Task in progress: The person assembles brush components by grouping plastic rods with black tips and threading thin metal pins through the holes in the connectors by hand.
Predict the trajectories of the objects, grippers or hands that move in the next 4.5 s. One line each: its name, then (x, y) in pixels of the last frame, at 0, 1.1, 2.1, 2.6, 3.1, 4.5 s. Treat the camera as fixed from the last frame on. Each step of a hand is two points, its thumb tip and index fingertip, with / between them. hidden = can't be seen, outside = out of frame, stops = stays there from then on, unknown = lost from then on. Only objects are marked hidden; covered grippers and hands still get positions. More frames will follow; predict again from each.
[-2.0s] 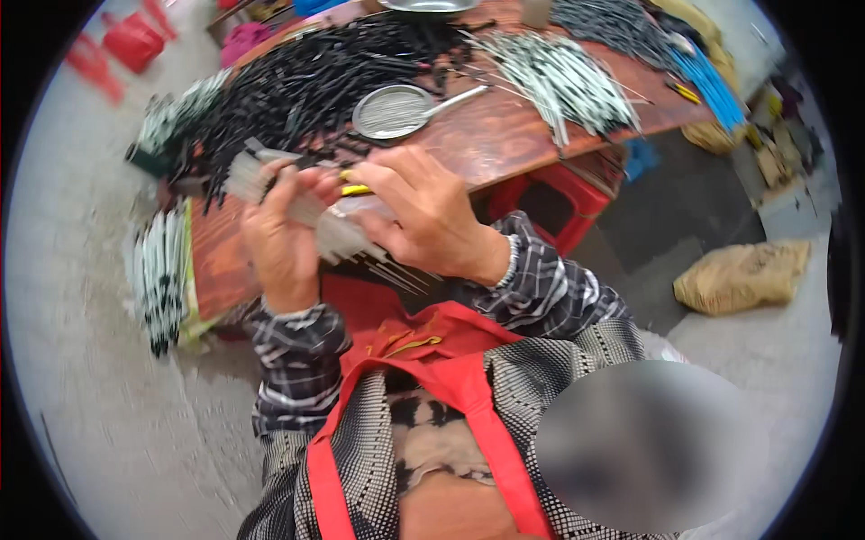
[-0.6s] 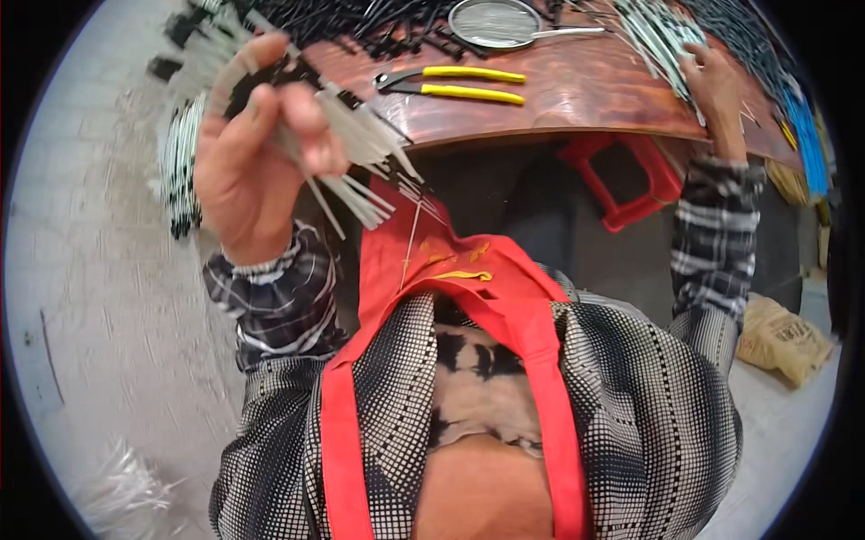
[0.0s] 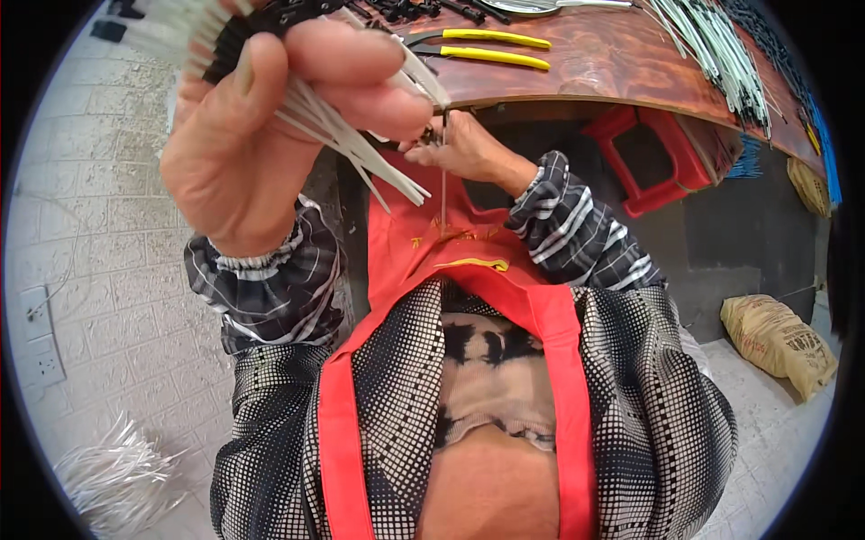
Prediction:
bundle of white rods with black tips: (304, 67) (431, 76) (425, 91) (438, 88) (454, 75) (450, 59)
left hand: (208, 72)/outside (457, 37)/(477, 15) (472, 69)/(498, 46) (486, 70)/(511, 48) (498, 59)/(523, 44) (484, 41)/(505, 26)
right hand: (415, 158)/(420, 139) (501, 33)/(499, 33) outside outside outside outside

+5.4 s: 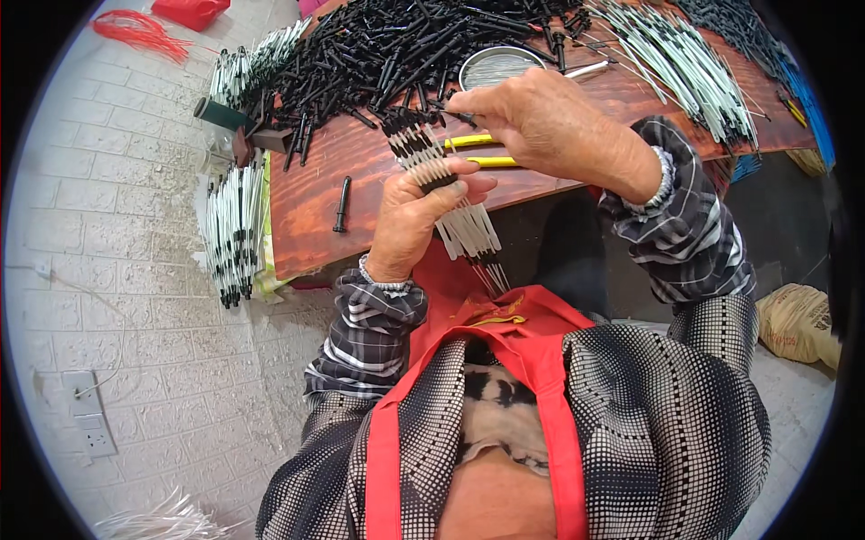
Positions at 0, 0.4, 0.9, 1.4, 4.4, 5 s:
bundle of white rods with black tips: (447, 200) (443, 199) (442, 201) (439, 201) (427, 210) (422, 213)
thin metal pin: (441, 111) (433, 111) (422, 108) (412, 110) (386, 121) (373, 125)
left hand: (461, 185)/(472, 166) (459, 184)/(471, 167) (457, 186)/(470, 167) (454, 189)/(466, 168) (447, 204)/(461, 185) (441, 203)/(455, 184)
right hand: (483, 126)/(461, 103) (481, 126)/(459, 103) (468, 129)/(449, 99) (458, 133)/(438, 99) (432, 122)/(398, 106) (423, 135)/(387, 111)

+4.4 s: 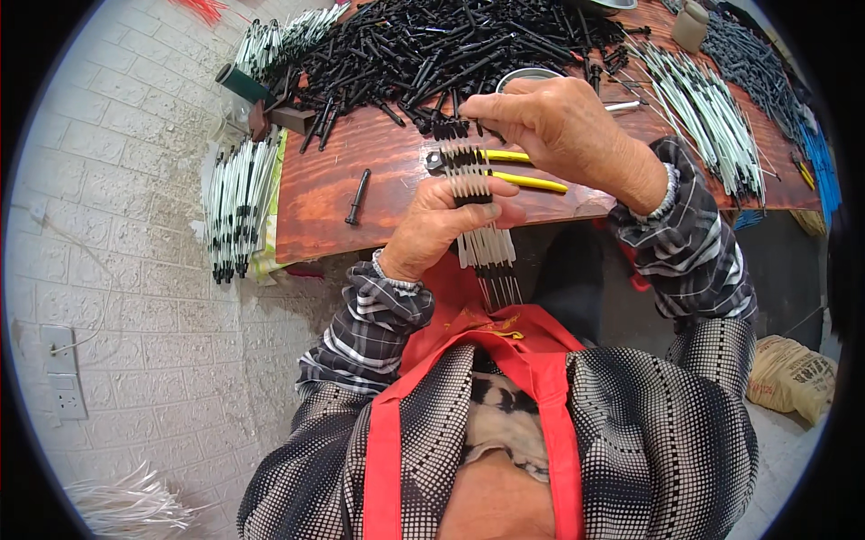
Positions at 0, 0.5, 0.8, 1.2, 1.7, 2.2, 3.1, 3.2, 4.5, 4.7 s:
bundle of white rods with black tips: (476, 212) (471, 214) (471, 217) (467, 219) (475, 210) (478, 208) (480, 236) stops
thin metal pin: (457, 119) (443, 119) (443, 123) (441, 127) (440, 121) (447, 120) (447, 138) (454, 137) (463, 134) (463, 136)
right hand: (500, 129)/(472, 107) (489, 140)/(461, 109) (484, 144)/(464, 115) (485, 125)/(441, 101) (504, 79)/(480, 62) (538, 94)/(536, 91) (533, 181)/(512, 163) (539, 176)/(513, 155) (547, 158)/(512, 133) (541, 166)/(509, 142)

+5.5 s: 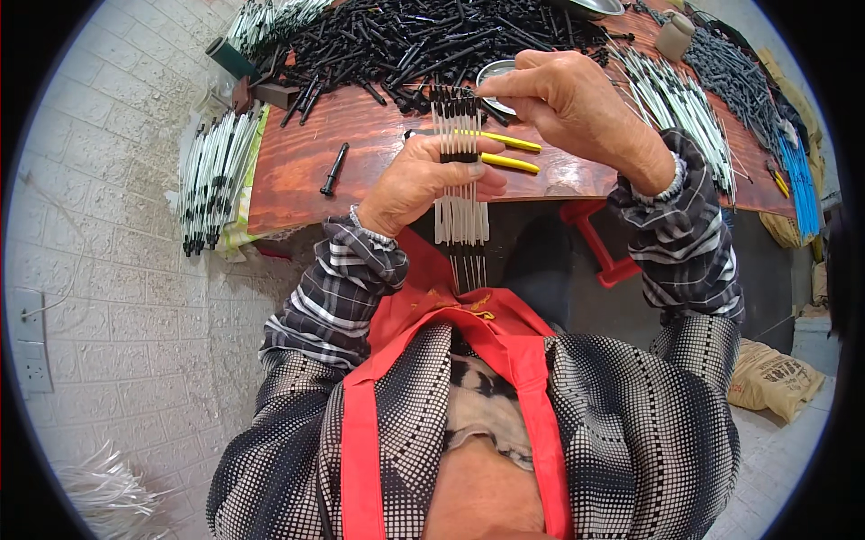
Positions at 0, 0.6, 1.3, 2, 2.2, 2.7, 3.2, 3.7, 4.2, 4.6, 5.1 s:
thin metal pin: (447, 86) (449, 86) (450, 86) (448, 85) (448, 84) (453, 83) (452, 85) (451, 79) (448, 79) (452, 69) (445, 73)
thin metal pin: (468, 99) (467, 103) (469, 94) (467, 92) (463, 93) (459, 94) (455, 97) (450, 91) (448, 85) (452, 81) (446, 89)
right hand: (514, 100)/(488, 83) (506, 101)/(485, 88) (508, 95)/(488, 82) (508, 97)/(490, 91) (512, 98)/(482, 78) (495, 85)/(445, 38) (521, 74)/(508, 61) (497, 138)/(482, 124) (429, 123)/(424, 119) (430, 109)/(429, 110) (423, 108)/(419, 112)

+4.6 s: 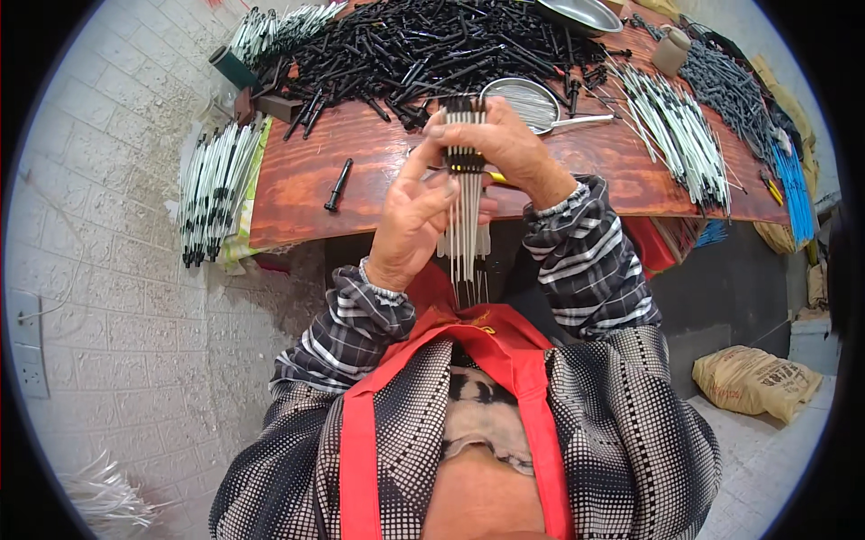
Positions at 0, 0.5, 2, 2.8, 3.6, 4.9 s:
bundle of white rods with black tips: (465, 197) (458, 199) (467, 300) (463, 352) (480, 359) (478, 359)
thin metal pin: (459, 96) (452, 99) hidden (484, 401) (497, 418) (495, 421)
thin metal pin: (459, 108) (453, 116) hidden (478, 384) (489, 397) (485, 400)
left hand: (460, 178)/(459, 147) (462, 221)/(480, 236) (438, 298)/(445, 292) (424, 286)/(434, 297) (490, 309)/(479, 313) (491, 319)/(477, 318)
right hand: (438, 136)/(436, 136) (432, 136)/(427, 138) (448, 314)/(447, 301) (457, 380)/(451, 370) (473, 372)/(463, 359) (472, 370)/(467, 358)

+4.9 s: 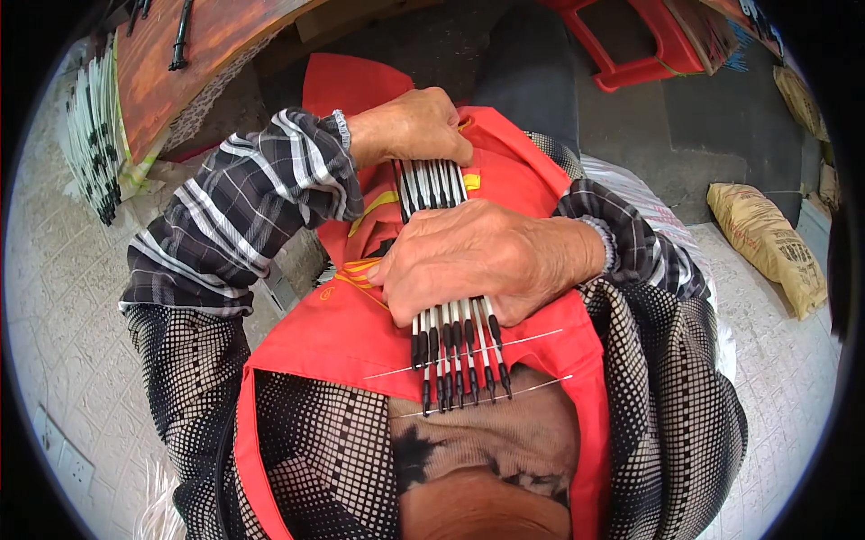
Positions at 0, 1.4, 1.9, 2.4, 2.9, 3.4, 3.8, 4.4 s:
bundle of white rods with black tips: (446, 263) (427, 260) (444, 250) (421, 271) (403, 257) (404, 254) (405, 248) (418, 240)
thin metal pin: (484, 401) (470, 411) (482, 395) (455, 413) (446, 393) (446, 395) (446, 394) (459, 398)
thin metal pin: (465, 354) (452, 365) (466, 350) (442, 363) (431, 339) (434, 342) (446, 336) (459, 346)
left hand: (465, 156)/(439, 155) (409, 85)/(404, 66) (423, 78)/(422, 63) (355, 92)/(437, 68) (394, 114)/(421, 99) (398, 112)/(422, 102) (402, 103)/(423, 95) (419, 115)/(448, 103)
right hand: (431, 324)/(411, 318) (418, 348)/(389, 325) (433, 333)/(408, 311) (403, 362)/(383, 338) (387, 349)/(360, 322) (392, 345)/(363, 321) (445, 304)/(369, 283) (405, 68)/(426, 75)

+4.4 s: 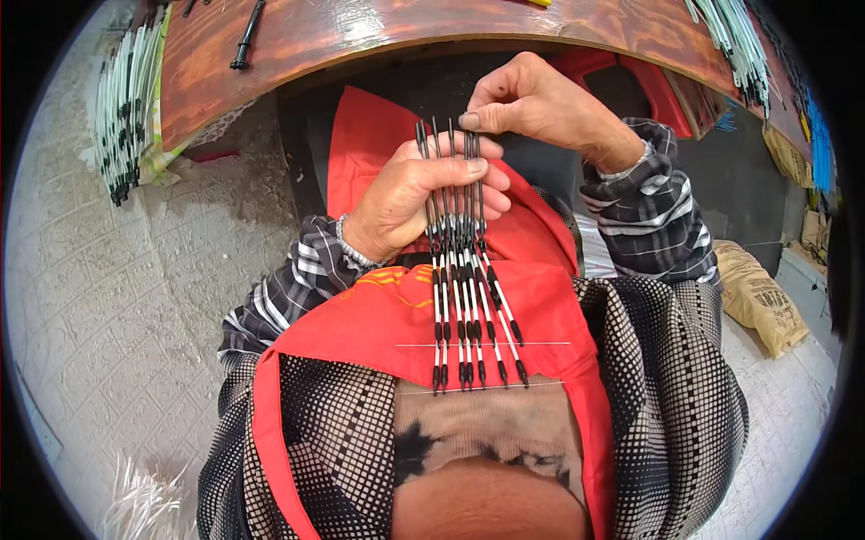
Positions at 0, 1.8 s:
right hand: (467, 124)/(478, 132) outside

